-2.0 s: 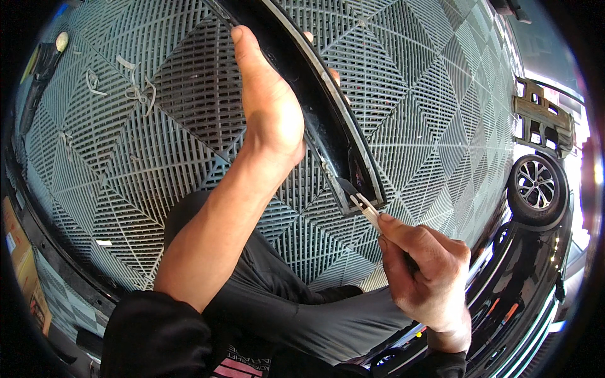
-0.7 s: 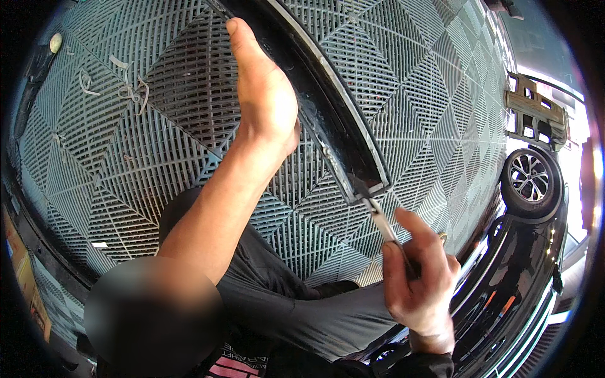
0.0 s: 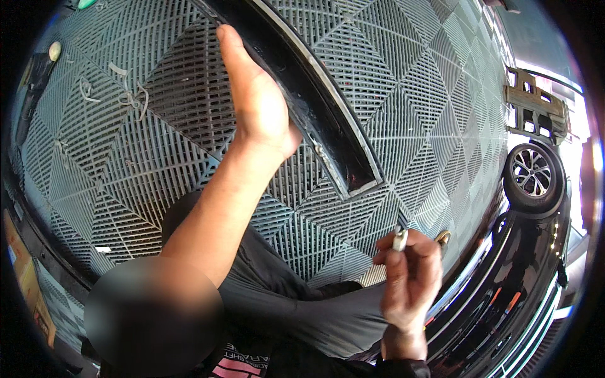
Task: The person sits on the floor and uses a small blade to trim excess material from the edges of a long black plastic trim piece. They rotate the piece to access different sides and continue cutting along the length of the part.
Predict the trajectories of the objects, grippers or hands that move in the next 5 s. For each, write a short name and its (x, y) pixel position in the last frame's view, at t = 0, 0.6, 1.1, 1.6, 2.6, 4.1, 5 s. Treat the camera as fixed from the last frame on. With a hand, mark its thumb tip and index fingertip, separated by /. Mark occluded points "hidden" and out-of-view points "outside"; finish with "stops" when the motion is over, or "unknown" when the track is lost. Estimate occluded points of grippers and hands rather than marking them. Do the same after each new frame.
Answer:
long black plastic trim piece: (287, 66) (286, 61) (286, 61) (281, 54) (277, 54) (288, 61) (282, 56)
small utility knife: (400, 240) (370, 154) (377, 155) (394, 101) hidden hidden hidden
left hand: (214, 37)/(295, 31) (221, 35)/(296, 33) (221, 35)/(296, 34) (220, 39)/(294, 38) (221, 42)/(289, 41) (232, 44)/(291, 44) (229, 46)/(291, 50)
right hand: (389, 251)/(394, 234) (395, 172)/(402, 161) (388, 177)/(406, 162) (383, 113)/(382, 120) (333, 198)/(349, 142) (350, 170)/(374, 146) (333, 176)/(350, 164)

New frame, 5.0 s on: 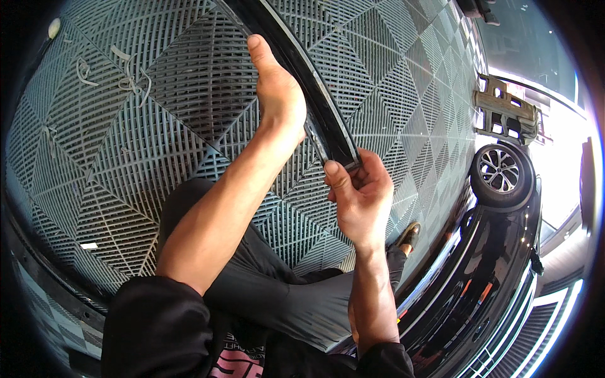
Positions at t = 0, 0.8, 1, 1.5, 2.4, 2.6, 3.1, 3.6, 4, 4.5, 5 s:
long black plastic trim piece: (291, 59) (289, 60) (290, 62) outside (255, 16) (257, 20) (266, 30) (267, 34) (268, 35) (271, 40) (273, 40)
left hand: (245, 44)/(293, 53) (241, 53)/(314, 62) (240, 54)/(312, 67) (241, 54)/(307, 65) (242, 57)/(311, 69) (240, 54)/(306, 64) (237, 55)/(306, 69) (238, 54)/(306, 70) (235, 48)/(305, 63) (240, 54)/(305, 66) (244, 49)/(304, 54)
right hand: (329, 163)/(341, 154) (328, 164)/(336, 135) (335, 149)/(339, 142) (339, 178)/(343, 153) (340, 147)/(349, 146) (346, 152)/(347, 143) (332, 173)/(331, 146) (326, 161)/(329, 146) (331, 167)/(330, 143) (322, 153)/(328, 142) (330, 149)/(336, 140)

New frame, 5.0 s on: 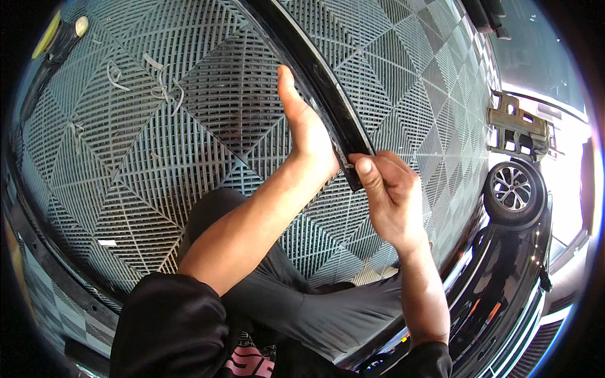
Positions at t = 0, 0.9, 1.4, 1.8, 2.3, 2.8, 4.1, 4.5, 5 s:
long black plastic trim piece: (302, 64) (300, 62) (294, 61) (295, 64) (296, 59) (293, 61) (297, 68) (283, 46) (269, 33)
left hand: (276, 71)/(330, 79) (277, 71)/(327, 75) (278, 75)/(326, 73) (279, 77)/(325, 72) (269, 75)/(333, 70) (277, 79)/(328, 74) (268, 87)/(328, 93) (277, 77)/(334, 73) (272, 81)/(325, 88)
right hand: (352, 167)/(357, 159) (347, 150)/(355, 163) (344, 161)/(345, 153) (340, 149)/(346, 156) (342, 157)/(344, 140) (332, 134)/(344, 146) (389, 101)/(390, 100) (413, 77)/(412, 94) (379, 112)/(384, 128)

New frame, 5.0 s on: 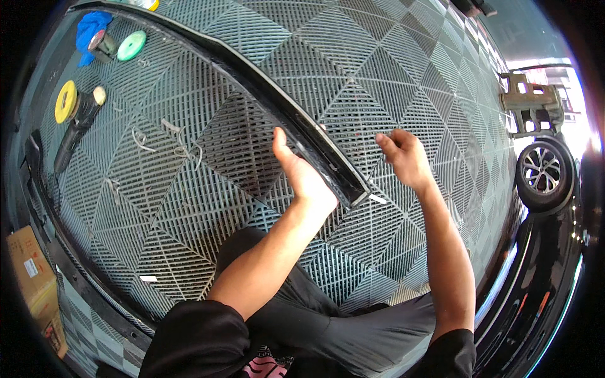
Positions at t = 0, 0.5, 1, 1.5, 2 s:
long black plastic trim piece: (260, 90) (268, 99) (266, 98) (267, 98) (245, 75)
right hand: (378, 137)/(388, 150) (356, 198)/(361, 180) (360, 188)/(361, 178) (344, 205)/(347, 186) (358, 198)/(353, 213)

